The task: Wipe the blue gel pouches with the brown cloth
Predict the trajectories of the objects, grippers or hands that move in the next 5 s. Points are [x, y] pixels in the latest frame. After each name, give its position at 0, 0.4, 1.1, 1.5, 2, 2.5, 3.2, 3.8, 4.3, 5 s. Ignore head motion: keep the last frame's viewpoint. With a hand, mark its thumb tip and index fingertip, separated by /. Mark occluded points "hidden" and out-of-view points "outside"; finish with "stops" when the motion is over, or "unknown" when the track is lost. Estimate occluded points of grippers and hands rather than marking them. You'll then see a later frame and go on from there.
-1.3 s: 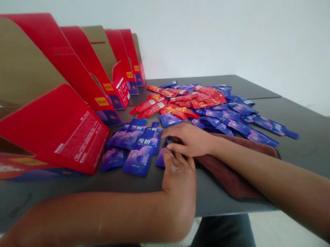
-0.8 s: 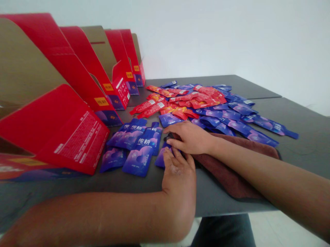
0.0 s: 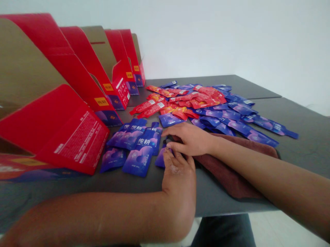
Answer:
right hand: [169, 145]/[162, 138] [169, 146]/[161, 139] [168, 141]/[163, 134] [169, 146]/[161, 139] [168, 143]/[162, 136] [168, 140]/[164, 132] [167, 145]/[161, 138] [168, 141]/[163, 133] [168, 146]/[161, 139] [168, 141]/[163, 131]

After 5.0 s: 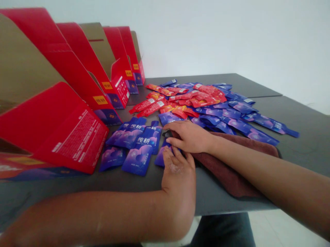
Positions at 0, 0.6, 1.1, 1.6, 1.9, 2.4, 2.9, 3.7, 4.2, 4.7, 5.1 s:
right hand: [168, 140]/[162, 130] [168, 147]/[159, 139] [168, 140]/[162, 131] [168, 143]/[161, 134] [169, 145]/[160, 138] [168, 141]/[162, 133] [168, 141]/[162, 131] [167, 143]/[161, 135] [168, 138]/[164, 130] [167, 145]/[160, 136] [167, 144]/[160, 135]

